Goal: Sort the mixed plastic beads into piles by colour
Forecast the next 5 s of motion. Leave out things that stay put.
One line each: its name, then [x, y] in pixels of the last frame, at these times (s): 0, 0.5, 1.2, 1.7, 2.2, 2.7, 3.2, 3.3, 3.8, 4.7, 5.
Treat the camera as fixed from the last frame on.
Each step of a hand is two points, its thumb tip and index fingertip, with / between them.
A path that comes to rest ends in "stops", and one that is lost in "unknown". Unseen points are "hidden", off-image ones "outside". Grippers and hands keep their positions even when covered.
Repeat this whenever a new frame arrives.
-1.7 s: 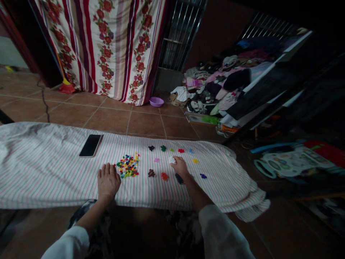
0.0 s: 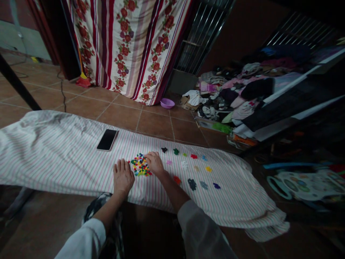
dark green plastic bead: hidden hidden hidden hidden [139, 151] [141, 152] [163, 149] [171, 151] [176, 149] [176, 147] hidden
right hand: [147, 158]/[143, 158] [144, 157]/[141, 156] [142, 157]/[139, 158] [142, 153]/[140, 153] [140, 154]/[138, 153] [141, 153]/[140, 153] [164, 151]/[163, 153] [170, 152]/[169, 153] [178, 149]/[177, 150] [178, 149]/[174, 147] [181, 150]/[178, 146]

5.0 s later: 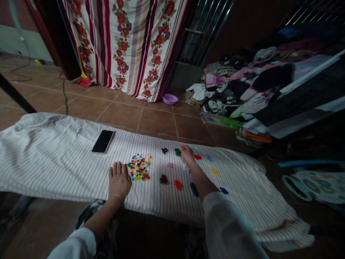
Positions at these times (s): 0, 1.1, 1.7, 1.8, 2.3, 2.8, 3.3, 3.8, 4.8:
dark green plastic bead: hidden hidden hidden hidden [136, 156] [141, 155] [158, 155] [180, 151] [179, 149]
right hand: [183, 150]/[180, 146] [137, 157]/[134, 157] [137, 156]/[134, 156] [137, 156]/[134, 156] [136, 157]/[136, 157] [143, 158]/[141, 157] [161, 157]/[157, 155] [182, 154]/[178, 149] [181, 154]/[177, 149]

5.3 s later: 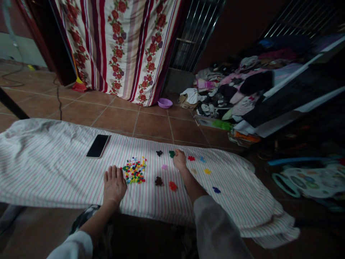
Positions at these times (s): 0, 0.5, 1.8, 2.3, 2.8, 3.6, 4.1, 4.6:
dark green plastic bead: hidden hidden [130, 157] [145, 156] [173, 154] [171, 152] [171, 153] hidden
right hand: [177, 156]/[172, 150] [155, 154]/[150, 152] [131, 158]/[128, 159] [146, 158]/[145, 157] [174, 155]/[172, 155] [171, 155]/[169, 154] [171, 155]/[169, 153] [160, 156]/[156, 153]

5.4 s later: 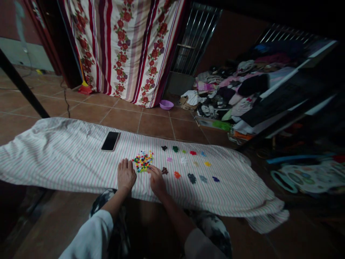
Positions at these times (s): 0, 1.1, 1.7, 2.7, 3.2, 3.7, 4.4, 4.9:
grey plastic bead: hidden hidden hidden [150, 167] [152, 167] [166, 162] [184, 163] [201, 172]
left hand: [131, 169]/[132, 161] [145, 190]/[150, 180] [140, 183]/[139, 171] stops
right hand: [152, 176]/[146, 171] [154, 172]/[149, 169] [151, 171]/[146, 167] [152, 170]/[150, 168] [153, 169]/[151, 166] [168, 166]/[165, 162] [184, 166]/[183, 163] [203, 175]/[200, 171]

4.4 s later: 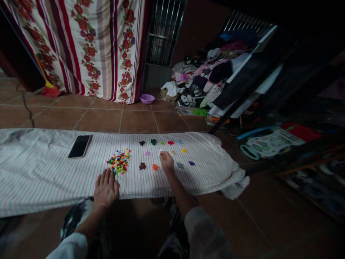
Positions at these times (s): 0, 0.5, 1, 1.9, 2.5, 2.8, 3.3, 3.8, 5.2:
grey plastic bead: [161, 154] [178, 159] [175, 164] [172, 168] hidden hidden hidden hidden hidden
right hand: [161, 156]/[160, 153] [179, 161]/[176, 158] [176, 167]/[173, 164] [175, 171]/[171, 168] [175, 171]/[172, 168] [148, 171]/[144, 169] [123, 163]/[120, 162] [123, 161]/[120, 163] [131, 165]/[127, 163]

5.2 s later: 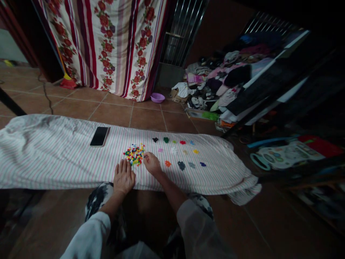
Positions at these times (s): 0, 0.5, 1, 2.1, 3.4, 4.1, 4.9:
grey plastic bead: [144, 156] [168, 163] [185, 171] hidden hidden hidden hidden
right hand: [146, 159]/[143, 157] [172, 166]/[168, 164] [188, 174]/[185, 171] [186, 175]/[183, 173] [132, 151]/[129, 153] [132, 150]/[130, 151] [141, 157]/[138, 154]

